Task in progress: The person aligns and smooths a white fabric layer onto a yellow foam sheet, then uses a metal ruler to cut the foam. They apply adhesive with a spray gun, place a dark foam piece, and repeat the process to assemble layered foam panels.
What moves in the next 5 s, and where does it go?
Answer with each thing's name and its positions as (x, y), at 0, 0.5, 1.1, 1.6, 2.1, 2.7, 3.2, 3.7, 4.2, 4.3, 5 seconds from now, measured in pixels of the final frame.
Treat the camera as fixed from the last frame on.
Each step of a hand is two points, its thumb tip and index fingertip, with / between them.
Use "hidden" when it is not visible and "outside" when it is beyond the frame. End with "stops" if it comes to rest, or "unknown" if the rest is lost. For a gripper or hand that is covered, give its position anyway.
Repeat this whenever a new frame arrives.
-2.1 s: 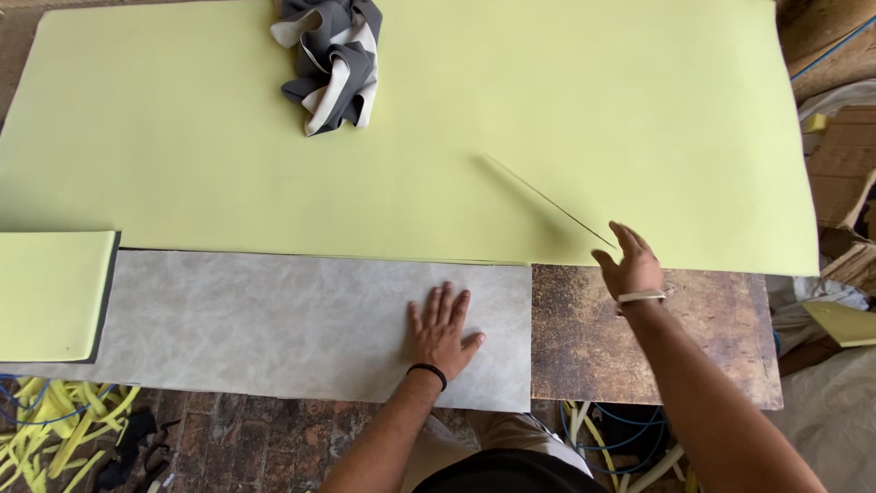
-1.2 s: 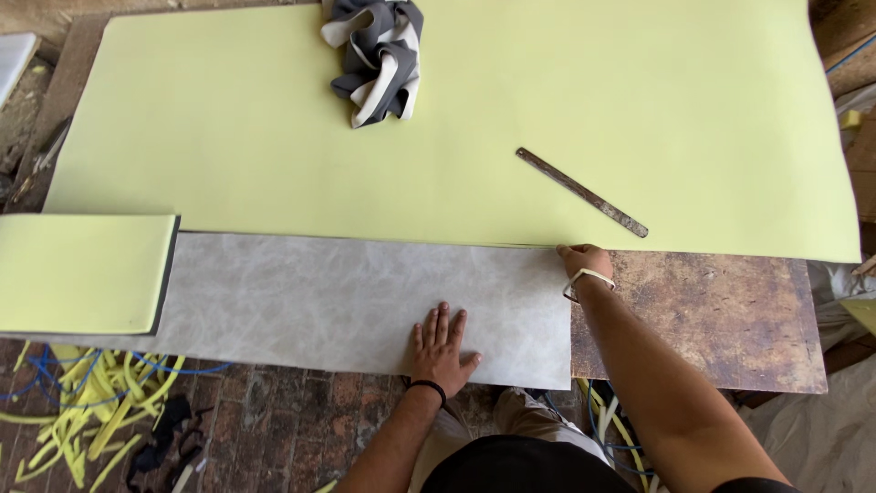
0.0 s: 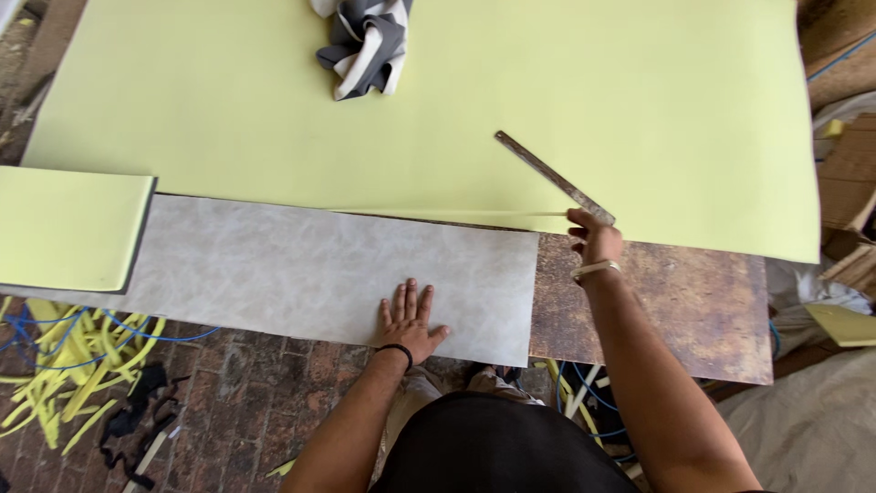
metal ruler blade: (554, 178) (554, 178) (544, 182) (525, 174) (395, 113) stops
long yellow foam panel with grey-white fabric: (239, 267) (239, 267) (239, 267) (239, 267) (239, 267) (207, 270) (321, 264) (366, 284) (370, 276) (374, 275) (369, 268)
thin yellow foam offcut strip: (465, 214) (711, 277) stops
left hand: (449, 328)/(431, 286) (446, 337)/(430, 290) (406, 356)/(392, 306) (350, 332)/(329, 301) (201, 289)/(172, 277) (234, 280)/(226, 281) (402, 313)/(407, 310) (337, 334)/(335, 334) (322, 328)/(328, 322) (324, 326)/(329, 318) (308, 305)/(321, 297)
right hand: (583, 215)/(577, 215) (812, 285)/(797, 275) (579, 238)/(603, 206) (528, 233)/(534, 223) (353, 249)/(364, 240) (347, 293)/(355, 289) (491, 285)/(492, 286) (552, 302)/(574, 294) (447, 353)/(455, 312) (423, 366)/(428, 318) (361, 332)/(374, 307)

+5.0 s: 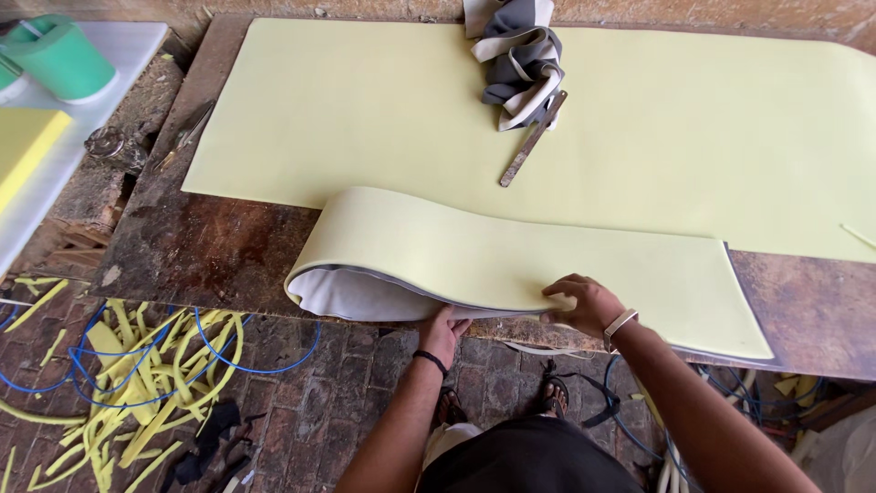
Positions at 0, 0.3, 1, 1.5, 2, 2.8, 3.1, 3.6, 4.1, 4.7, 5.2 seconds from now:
long yellow foam panel with grey-white fabric: (506, 270) (512, 264) (497, 264) (493, 260) (510, 243) (543, 241) (518, 247) (492, 273) (469, 284) (479, 283) (504, 287)
left hand: (454, 302)/(457, 299) (481, 298)/(486, 295) (488, 294)/(482, 288) (494, 291)/(481, 287) (524, 283)/(519, 288) (367, 244)/(366, 243) (312, 187)/(311, 184) (229, 273)/(255, 257) (228, 295)/(221, 300) (235, 296)/(230, 304) (265, 280)/(228, 299)
right hand: (542, 317)/(545, 296) (511, 324)/(519, 296) (617, 337)/(613, 344) (626, 333)/(624, 343) (595, 301)/(572, 309) (867, 359)/(861, 356) (776, 345)/(803, 363) (636, 333)/(657, 342) (606, 327)/(623, 336) (603, 324)/(609, 326) (596, 339)/(595, 348)

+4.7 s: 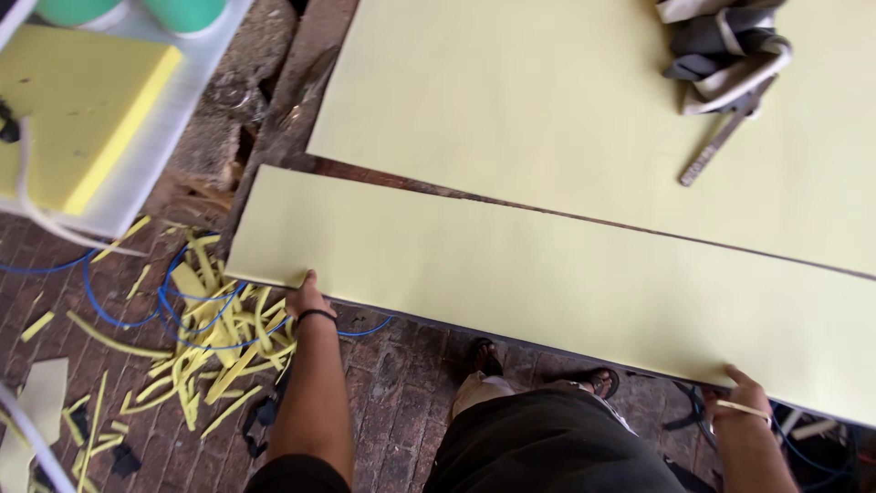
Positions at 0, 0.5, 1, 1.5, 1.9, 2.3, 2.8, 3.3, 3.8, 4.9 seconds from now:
long yellow foam panel with grey-white fabric: (575, 285) (596, 291) (620, 294) (678, 311) stops
large yellow foam sheet: (671, 116) (671, 116) (671, 116) (671, 116) (671, 116) (671, 116) (671, 116) (671, 116) (671, 116) (710, 110)
left hand: (318, 273)/(309, 278) (346, 256)/(306, 272) (586, 257)/(590, 227) (834, 322)/(828, 261) (845, 333)/(831, 259) (848, 334)/(829, 261) (859, 337)/(842, 264) (863, 334)/(839, 259) (767, 315)/(763, 261) (754, 324)/(748, 266)
right hand: (729, 360)/(731, 360) (722, 379)/(715, 385) (871, 418)/outside outside outside outside outside outside outside outside

